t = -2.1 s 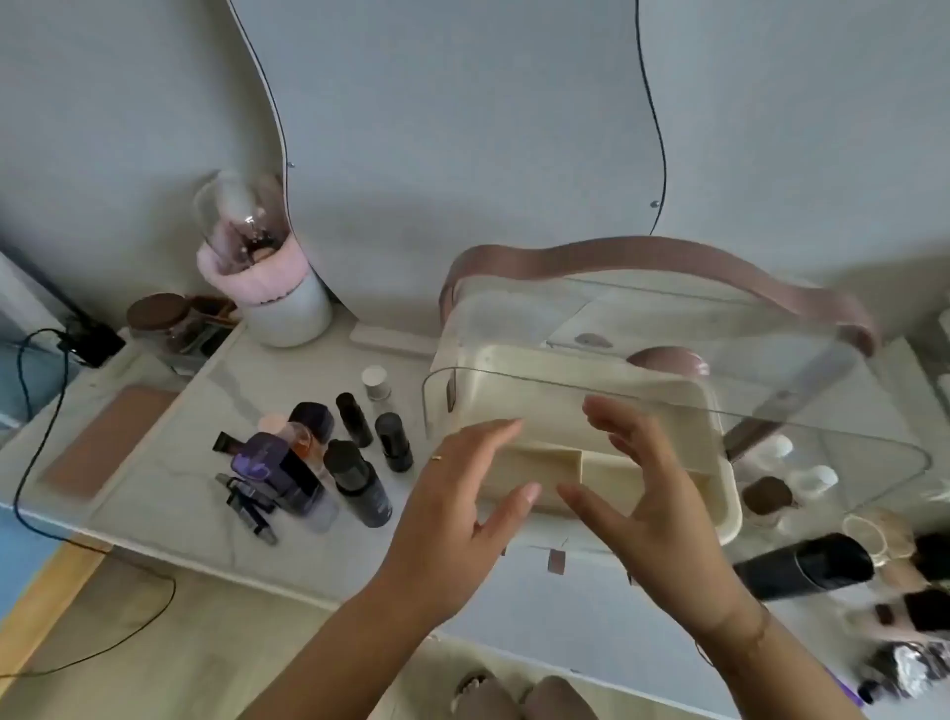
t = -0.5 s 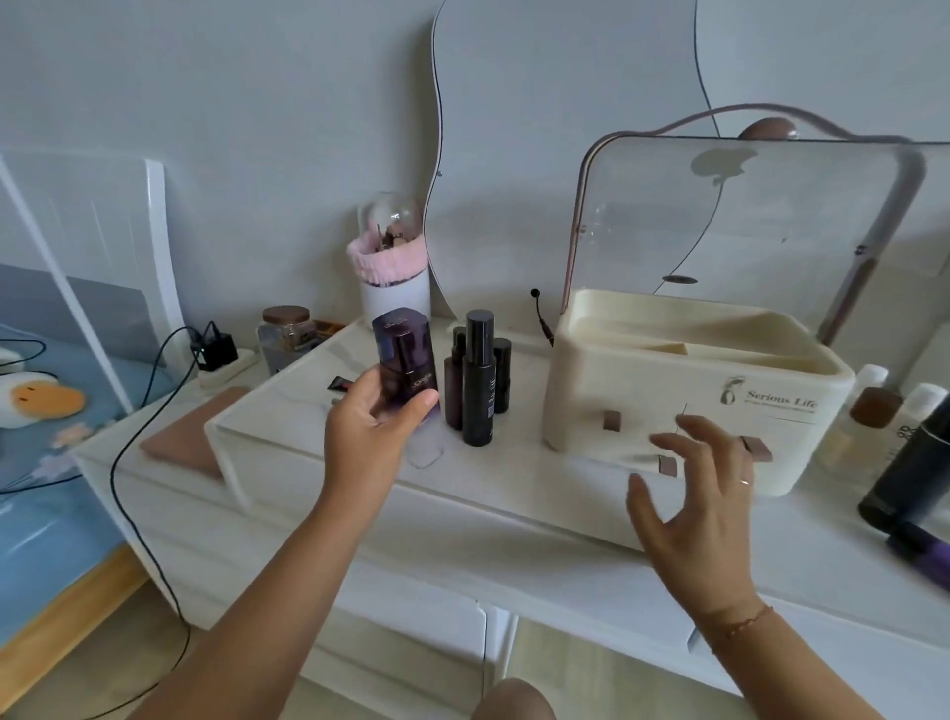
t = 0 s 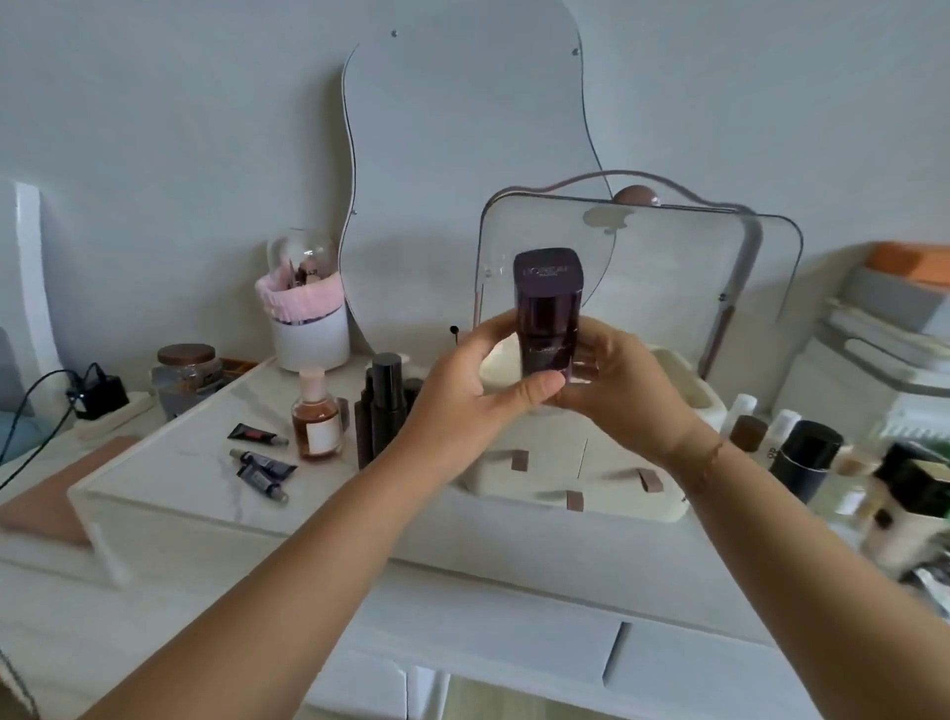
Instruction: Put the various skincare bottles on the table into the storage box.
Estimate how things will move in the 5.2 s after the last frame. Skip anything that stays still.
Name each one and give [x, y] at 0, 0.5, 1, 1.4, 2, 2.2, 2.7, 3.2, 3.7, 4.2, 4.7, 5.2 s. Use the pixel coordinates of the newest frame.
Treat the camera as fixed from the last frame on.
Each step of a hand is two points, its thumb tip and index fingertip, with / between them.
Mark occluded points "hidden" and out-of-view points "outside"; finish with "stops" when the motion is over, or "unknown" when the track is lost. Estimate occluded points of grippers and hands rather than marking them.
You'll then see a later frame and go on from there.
purple gradient bottle: [548, 324] [520, 298] stops
tall slim black spray bottle: [387, 405] [387, 405] [387, 405] [387, 405] [391, 418] [402, 416] [520, 335] [544, 309] stops
wide dark navy bottle: [802, 463] [802, 463] [802, 463] [802, 463] [802, 463] [802, 463] [802, 463] [802, 463] [802, 463] [802, 463] [799, 474] [629, 298]
left hand: [559, 369]/[539, 315] [523, 396]/[531, 376] [527, 397]/[535, 378] [423, 390]/[401, 367] [410, 414]/[377, 400] [417, 419]/[390, 398] [535, 338]/[519, 302] [516, 390]/[530, 378] [517, 390]/[532, 377] [530, 394]/[541, 382] [532, 401]/[541, 384] [524, 407]/[541, 385]
right hand: [523, 394]/[521, 341] [497, 333]/[508, 313] [491, 323]/[522, 308] [519, 327]/[544, 311] [540, 383]/[548, 361] [539, 392]/[544, 363] [502, 378]/[500, 336] [532, 337]/[536, 320] [542, 335]/[560, 312] [781, 469]/[836, 456] [776, 472]/[813, 468] [605, 315]/[633, 286]

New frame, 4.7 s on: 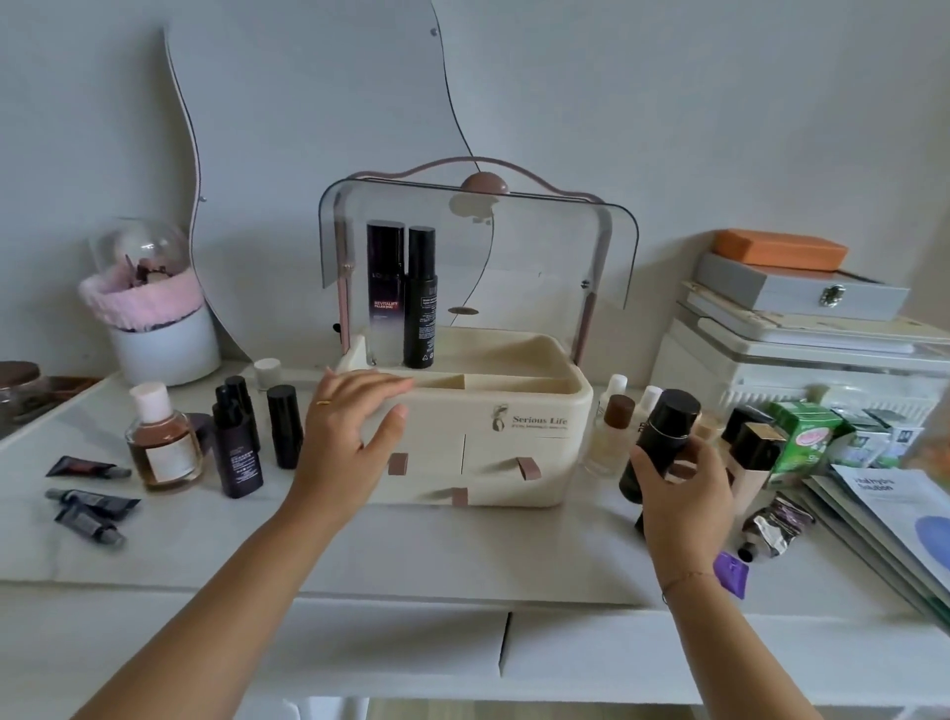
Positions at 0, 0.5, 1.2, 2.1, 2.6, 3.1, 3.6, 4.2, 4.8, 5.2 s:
wide dark navy bottle: [658, 445] [489, 287] [452, 309] stops
slim foundation bottle with black and gold cap: [750, 465] [750, 465] [750, 465] [751, 461] [723, 379] [493, 309] [486, 311] stops
left hand: [401, 401]/[412, 382] [396, 407]/[412, 383] [397, 402]/[411, 378] [427, 415]/[429, 376] [431, 417]/[430, 380] [430, 413]/[433, 374] [429, 415]/[432, 376] [429, 416]/[432, 377] [426, 418]/[423, 377] [429, 418]/[424, 381]
right hand: [639, 446]/[669, 438] [470, 306]/[497, 276] [456, 327]/[479, 303] [723, 453]/[776, 452] [682, 395]/[708, 375] [481, 312]/[496, 296] [484, 330]/[492, 316] [489, 328]/[491, 326] [692, 424]/[713, 422] [662, 435]/[683, 440]

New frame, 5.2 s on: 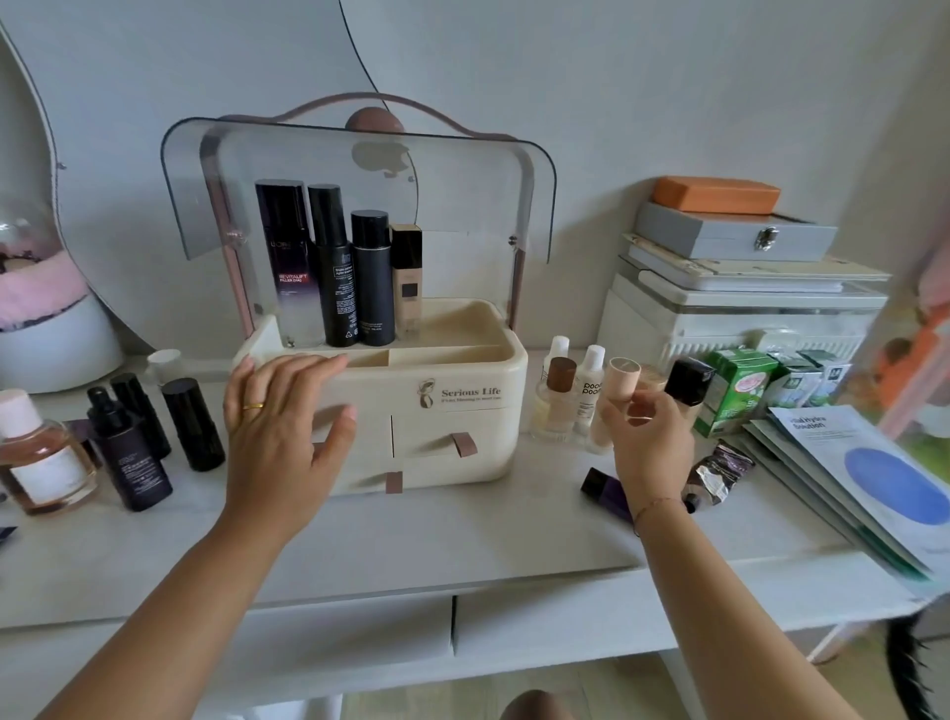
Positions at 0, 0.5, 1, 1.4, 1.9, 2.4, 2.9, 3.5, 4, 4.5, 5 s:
beige cylindrical bottle: [613, 401] [610, 397] [445, 262] [433, 284] [429, 286] [433, 273] stops
wide foundation bottle with black square cap: [683, 393] [683, 393] [683, 393] [683, 393] [683, 393] [683, 393] [683, 393] [683, 397] [580, 306] [442, 294] [442, 289]
purple tube with black cap: [609, 493] [609, 493] [609, 493] [609, 493] [609, 493] [609, 493] [619, 495] [594, 508] stops
left hand: [347, 401]/[340, 360] [348, 402]/[341, 359] [349, 400]/[344, 358] [348, 400]/[347, 357] [348, 401]/[345, 355] [350, 403]/[340, 358] [353, 401]/[341, 359] [355, 399]/[339, 360] [355, 402]/[341, 362] [349, 404]/[346, 358] [415, 308]/[413, 286]
right hand: [604, 394]/[626, 397] [601, 393]/[620, 399] [442, 281]/[462, 262] [433, 281]/[447, 292] [436, 293]/[454, 284] [577, 409]/[586, 392] [568, 472]/[574, 448] [675, 404]/[684, 403] [569, 329]/[588, 291] [474, 304]/[469, 311] [485, 315]/[464, 304]

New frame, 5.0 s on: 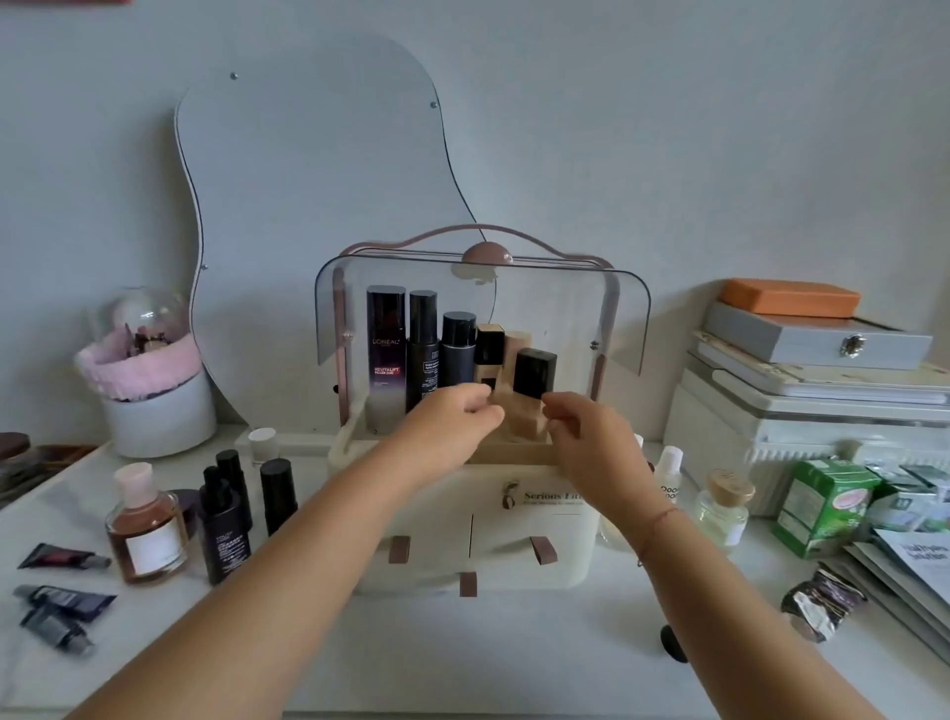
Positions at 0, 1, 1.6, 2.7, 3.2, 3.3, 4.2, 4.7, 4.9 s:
beige cylindrical bottle: [515, 349] [517, 365] [519, 370] [486, 382] stops
wide foundation bottle with black square cap: [528, 392] [540, 391] [548, 382] [541, 387] stops
amber bottle with pink cap: [145, 526] [145, 526] [145, 526] [145, 526] [148, 523] [145, 525] [420, 388] [423, 387] [415, 407]
left hand: [501, 408]/[496, 384] [522, 419]/[516, 391] [529, 420]/[518, 383] [191, 552]/[157, 529] [181, 526]/[140, 493] [180, 526]/[143, 494] [422, 430]/[398, 371] [386, 509]/[390, 445] [385, 509]/[389, 445]
right hand: [566, 417]/[544, 404] [561, 408]/[532, 404] [549, 407]/[541, 405] [463, 527]/[480, 464] [463, 528]/[481, 463] [465, 528]/[481, 466] [409, 413]/[435, 366] [417, 402]/[450, 383] [415, 427]/[441, 404]

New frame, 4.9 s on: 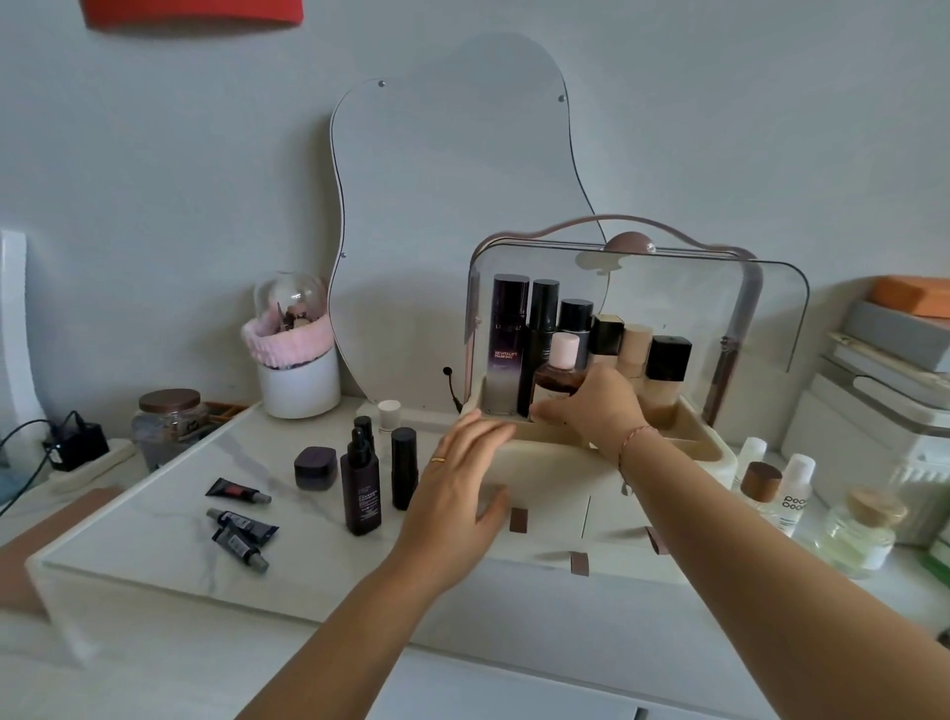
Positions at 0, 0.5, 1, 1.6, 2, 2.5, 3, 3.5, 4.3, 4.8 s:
amber bottle with pink cap: [558, 386] [544, 366] stops
dark purple dropper bottle: [361, 485] [361, 485] [426, 454] [521, 348] [501, 369] stops
short black cylindrical bottle: [404, 468] [404, 468] [404, 468] [404, 468] [404, 468] [404, 468] [404, 468] [408, 467] [538, 382] [531, 378]
left hand: [507, 481]/[514, 422] [375, 476]/[329, 455] [448, 470]/[436, 428] [493, 443]/[499, 420] [490, 457]/[500, 418] [489, 459]/[504, 418] [466, 457]/[474, 424] [422, 479]/[408, 465] [537, 417]/[523, 377] [503, 442]/[520, 423]
right hand: [532, 410]/[556, 390] [577, 432]/[581, 420] [508, 486]/[515, 426] [504, 366]/[516, 349] [486, 391]/[507, 369] [499, 391]/[519, 393] [514, 400]/[518, 406] [550, 460]/[549, 445] [533, 354]/[541, 349] [528, 353]/[548, 337]

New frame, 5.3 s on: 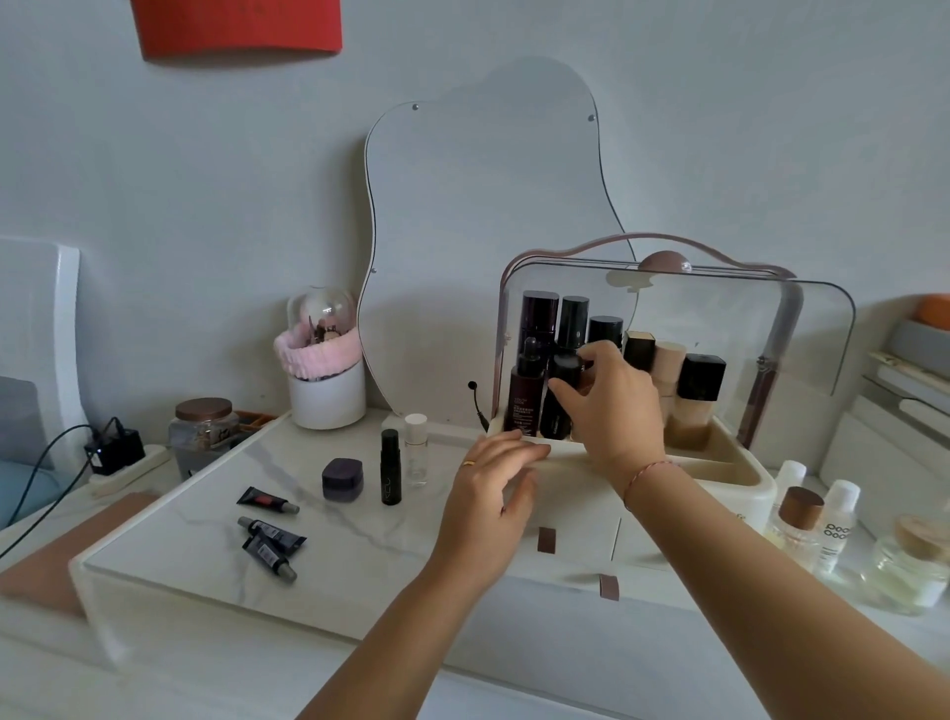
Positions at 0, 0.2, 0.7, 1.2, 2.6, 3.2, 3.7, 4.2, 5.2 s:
clear bottle with dark brown cap: [794, 527] [794, 527] [794, 527] [794, 527] [868, 505] [651, 396] [648, 409] stops
squat glass bottle with light wooden cap: [910, 564] [910, 564] [910, 564] [910, 564] [910, 564] [910, 564] [910, 564] [913, 560] [704, 403]
left hand: [526, 468]/[545, 444] [525, 467]/[546, 443] [527, 468]/[547, 440] [527, 469]/[547, 441] [602, 508]/[603, 457] [599, 508]/[603, 457] stops
right hand: [554, 370]/[581, 347] [556, 371]/[567, 345] [604, 389]/[644, 363] [595, 416]/[627, 388] [817, 504]/[883, 491] [627, 403]/[647, 382] [724, 416]/[728, 393] [856, 549]/[900, 540] [671, 415]/[699, 383]

